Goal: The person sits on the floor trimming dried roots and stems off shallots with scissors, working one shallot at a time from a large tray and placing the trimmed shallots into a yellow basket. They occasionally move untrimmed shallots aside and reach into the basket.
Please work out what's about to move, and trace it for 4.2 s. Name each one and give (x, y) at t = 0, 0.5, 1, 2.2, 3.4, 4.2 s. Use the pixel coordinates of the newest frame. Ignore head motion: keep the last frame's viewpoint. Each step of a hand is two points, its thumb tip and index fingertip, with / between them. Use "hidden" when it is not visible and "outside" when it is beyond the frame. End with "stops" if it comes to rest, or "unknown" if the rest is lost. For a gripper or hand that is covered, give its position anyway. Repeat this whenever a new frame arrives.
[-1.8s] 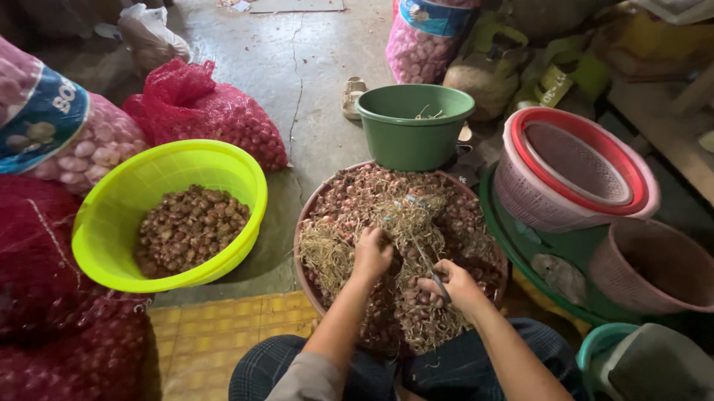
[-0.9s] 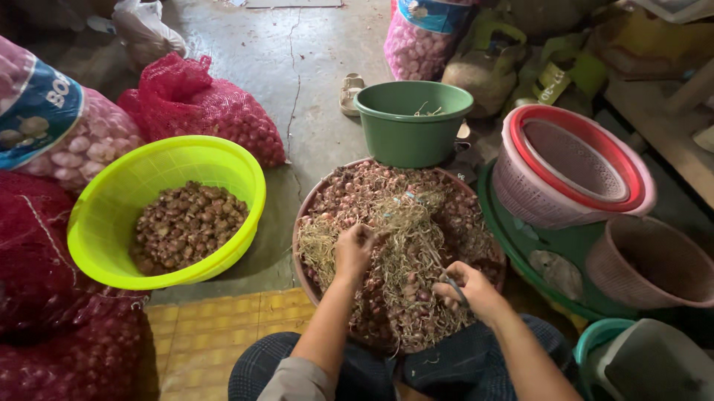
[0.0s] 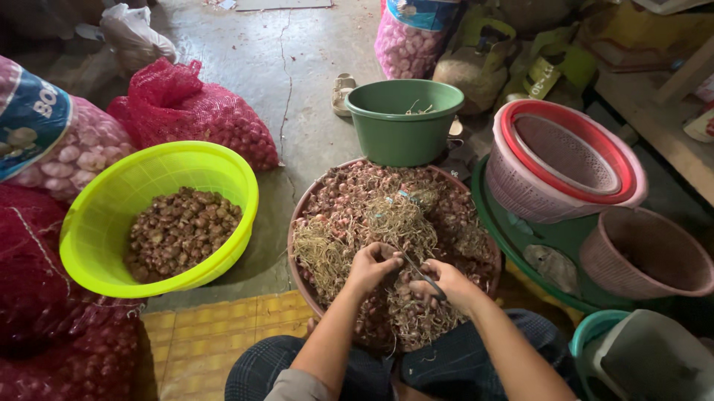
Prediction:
metal scissors with dark handles: (424, 276) (424, 278) (441, 279) (446, 280) (434, 299) (416, 240)
left hand: (400, 261)/(395, 255) (398, 264)/(394, 259) (377, 251)/(376, 248) (286, 201)/(248, 186) (403, 283)/(399, 282) (389, 253)/(386, 247)
right hand: (410, 284)/(415, 278) (412, 285)/(418, 279) (428, 283)/(432, 278) (432, 287)/(436, 279) (425, 312)/(431, 303) (410, 246)/(411, 226)

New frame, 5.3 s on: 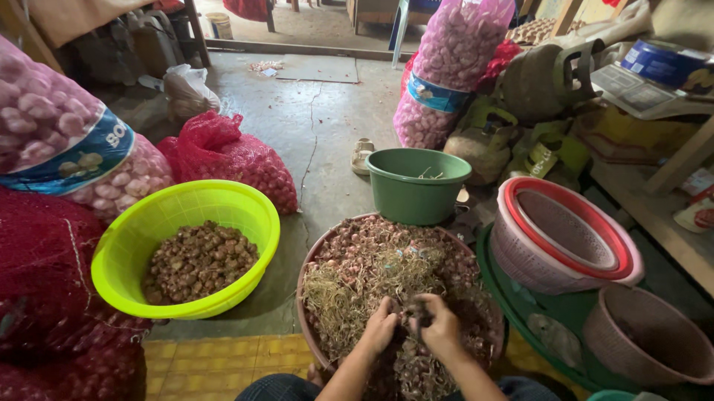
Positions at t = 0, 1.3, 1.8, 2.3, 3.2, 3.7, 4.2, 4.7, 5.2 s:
metal scissors with dark handles: (415, 313) (417, 342) (431, 340) (425, 328) (430, 306) (428, 308) (433, 343) (417, 350) (419, 346)
small red shallot: hidden (380, 317) (388, 316) (401, 324) hidden hidden hidden hidden hidden
small red shallot: hidden hidden hidden hidden hidden hidden (387, 317) (374, 307) (387, 319)
left hand: (402, 310)/(396, 304) (383, 310)/(386, 310) (386, 311)/(391, 310) (394, 319)/(401, 315) (392, 309)/(390, 307) (396, 303)/(394, 301) (394, 319)/(386, 312) (377, 306)/(375, 301) (386, 321)/(384, 318)
right hand: (412, 319)/(418, 298) (407, 351)/(415, 350) (415, 349)/(422, 340) (410, 326)/(422, 309) (419, 310)/(427, 288) (413, 312)/(424, 287) (419, 350)/(424, 344) (408, 359)/(415, 353) (411, 359)/(424, 342)

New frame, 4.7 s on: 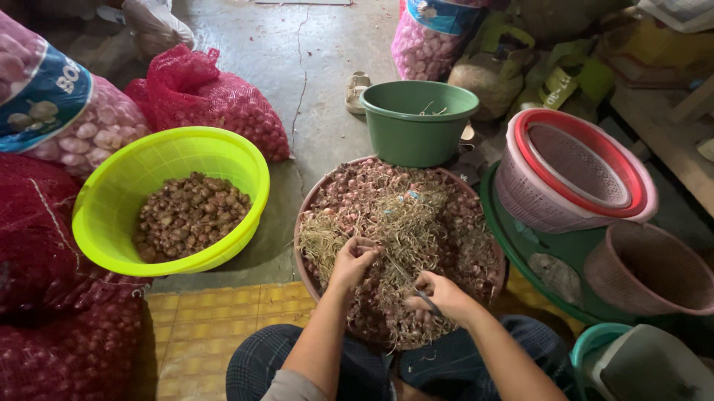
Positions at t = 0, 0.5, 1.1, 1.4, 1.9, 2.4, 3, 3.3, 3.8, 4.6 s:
metal scissors with dark handles: (417, 291) (419, 287) (446, 258) (400, 257) (444, 238) (435, 236) (422, 286) (402, 286) (405, 284) (423, 289)
small red shallot: (374, 251) (387, 262) hidden hidden hidden hidden hidden hidden hidden hidden
left hand: (377, 250)/(374, 245) (386, 264)/(384, 261) (292, 209)/(277, 200) (327, 225)/(313, 213) (342, 246)/(338, 239) (373, 256)/(374, 245) (363, 249)/(363, 247) (365, 254)/(364, 255) (371, 261)/(371, 259) (381, 250)/(371, 248)
right hand: (407, 300)/(415, 293) (411, 300)/(424, 283) (431, 272)/(447, 251) (388, 268)/(417, 224) (427, 230)/(441, 214) (408, 248)/(428, 218) (411, 291)/(416, 286) (389, 293)/(397, 293) (393, 292)/(401, 289) (408, 292)/(414, 292)

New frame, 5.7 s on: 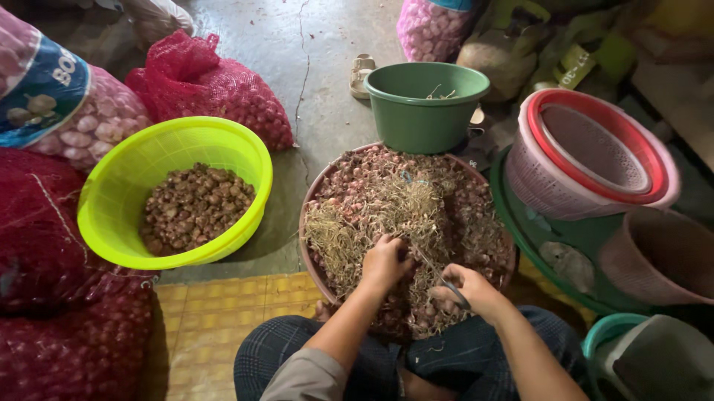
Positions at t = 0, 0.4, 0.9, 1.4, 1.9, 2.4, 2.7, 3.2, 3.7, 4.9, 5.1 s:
metal scissors with dark handles: (444, 281) (434, 279) (447, 260) (457, 281) (435, 275) (447, 277) (452, 226) (445, 211) (441, 251) (423, 215) (436, 213)
left hand: (411, 259)/(401, 248) (412, 260)/(403, 258) (414, 251)/(405, 254) (412, 249)/(408, 253) (416, 260)/(408, 260) (346, 224)/(346, 218) (263, 194)/(237, 178) (386, 220)/(382, 207) (375, 232)/(368, 227) (348, 226)/(354, 221) (379, 223)/(380, 218)
right hand: (433, 291)/(441, 287) (424, 290)/(429, 282) (435, 269)/(441, 262) (452, 295)/(454, 293) (429, 287)/(436, 282) (439, 292)/(441, 279) (434, 237)/(453, 223) (420, 224)/(435, 195) (425, 253)/(434, 237) (421, 214)/(424, 188) (419, 223)/(433, 194)

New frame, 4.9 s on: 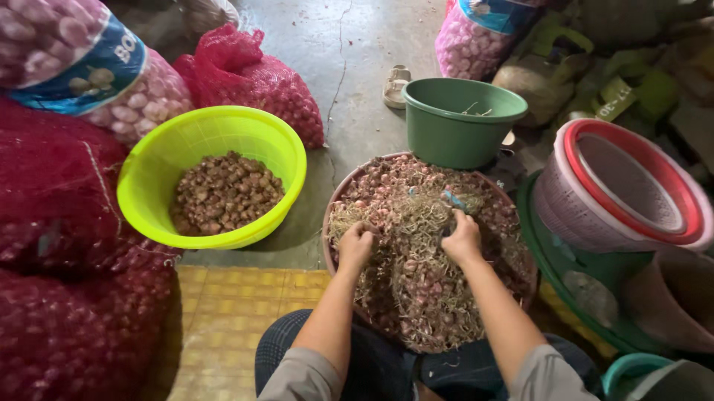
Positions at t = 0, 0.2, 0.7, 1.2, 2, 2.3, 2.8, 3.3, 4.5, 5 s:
metal scissors with dark handles: (446, 229) (460, 229) (456, 267) (422, 272) (429, 278) (430, 268) (451, 311) (440, 300) (456, 307) (462, 317)
small red shallot: hidden hidden hidden (381, 239) (390, 244) (388, 250) (398, 275) (397, 285) hidden hidden
left hand: (371, 230)/(377, 227) (403, 231)/(404, 227) (396, 243)/(391, 241) (386, 239)/(381, 235) (396, 242)/(389, 242) (394, 248)/(389, 246) (408, 282)/(401, 275) (405, 287)/(404, 286) (409, 286)/(404, 287) (418, 283)/(411, 289)
right hand: (445, 228)/(451, 203) (442, 236)/(459, 210) (438, 273)/(450, 255) (406, 277)/(417, 274) (416, 283)/(426, 276) (417, 276)/(425, 271) (444, 328)/(446, 318) (432, 313)/(438, 306) (443, 317)/(449, 306) (458, 332)/(459, 319)

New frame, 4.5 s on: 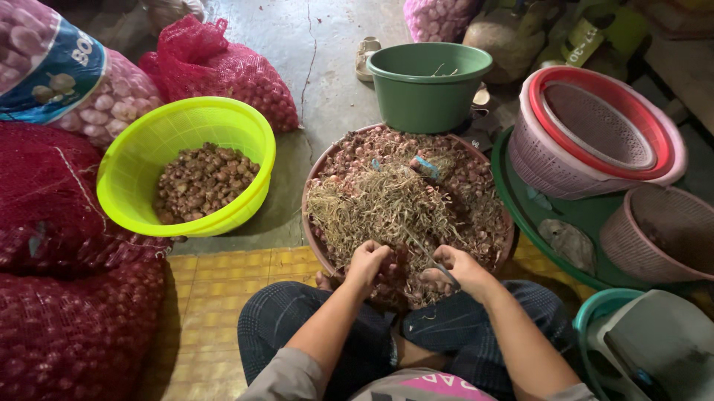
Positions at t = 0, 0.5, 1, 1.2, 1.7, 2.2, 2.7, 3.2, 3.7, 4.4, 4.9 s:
metal scissors with dark handles: (436, 265) (443, 274) (433, 270) (429, 267) (444, 260) (456, 268) (448, 269) (426, 267) (456, 267) (440, 262) (454, 270)
small red shallot: hidden hidden hidden hidden hidden hidden (388, 247) (399, 261) hidden hidden hidden
left hand: (392, 252)/(387, 253) (401, 248)/(395, 254) (405, 252)/(403, 259) (407, 257)/(406, 262) (296, 177)/(269, 160) (409, 252)/(399, 249) (396, 246)/(389, 242) (403, 261)/(394, 255) (414, 251)/(403, 249) (414, 252)/(410, 252) (389, 252)/(378, 253)
right hand: (424, 275)/(430, 265) (439, 288)/(441, 277) (425, 280)/(428, 274) (424, 279)/(427, 271) (440, 277)/(442, 267) (449, 282)/(449, 273) (446, 285)/(445, 275) (423, 281)/(428, 272) (450, 280)/(452, 270) (430, 272)/(433, 265) (448, 284)/(447, 273)

